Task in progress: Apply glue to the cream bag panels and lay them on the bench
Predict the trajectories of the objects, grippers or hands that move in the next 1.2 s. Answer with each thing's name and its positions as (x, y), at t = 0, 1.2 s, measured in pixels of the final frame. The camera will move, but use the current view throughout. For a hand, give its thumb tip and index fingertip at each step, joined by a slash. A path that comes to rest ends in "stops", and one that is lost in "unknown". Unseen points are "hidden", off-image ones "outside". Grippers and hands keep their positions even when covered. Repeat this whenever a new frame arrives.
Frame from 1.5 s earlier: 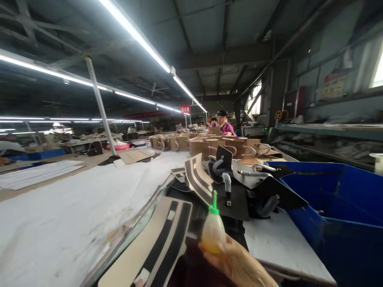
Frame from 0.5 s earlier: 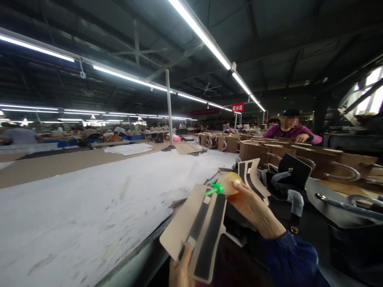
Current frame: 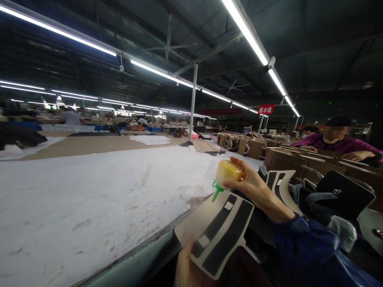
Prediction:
cream and black bag panel: (216, 230) (236, 242)
left hand: (196, 232)/(204, 230) (214, 246)/(211, 242)
right hand: (222, 180)/(230, 159) (232, 192)/(225, 162)

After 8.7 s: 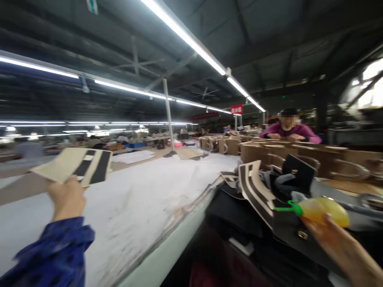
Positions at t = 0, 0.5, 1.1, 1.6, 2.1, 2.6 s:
glue bottle with green nozzle: hidden (310, 205) (323, 187) (260, 166) (228, 199) (224, 197)
cream and black bag panel: (293, 225) (293, 225) (293, 225) (220, 197) (199, 225) (201, 212)

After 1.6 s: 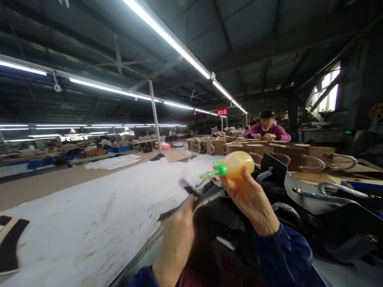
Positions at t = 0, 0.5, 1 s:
glue bottle with green nozzle: (236, 165) (211, 198) (209, 196)
cream and black bag panel: (202, 197) (184, 227) (186, 213)
left hand: (184, 213)/(192, 199) (174, 245)/(172, 240) (177, 223)/(171, 212)
right hand: (242, 166)/(229, 160) (215, 196)/(208, 193) (210, 197)/(204, 192)

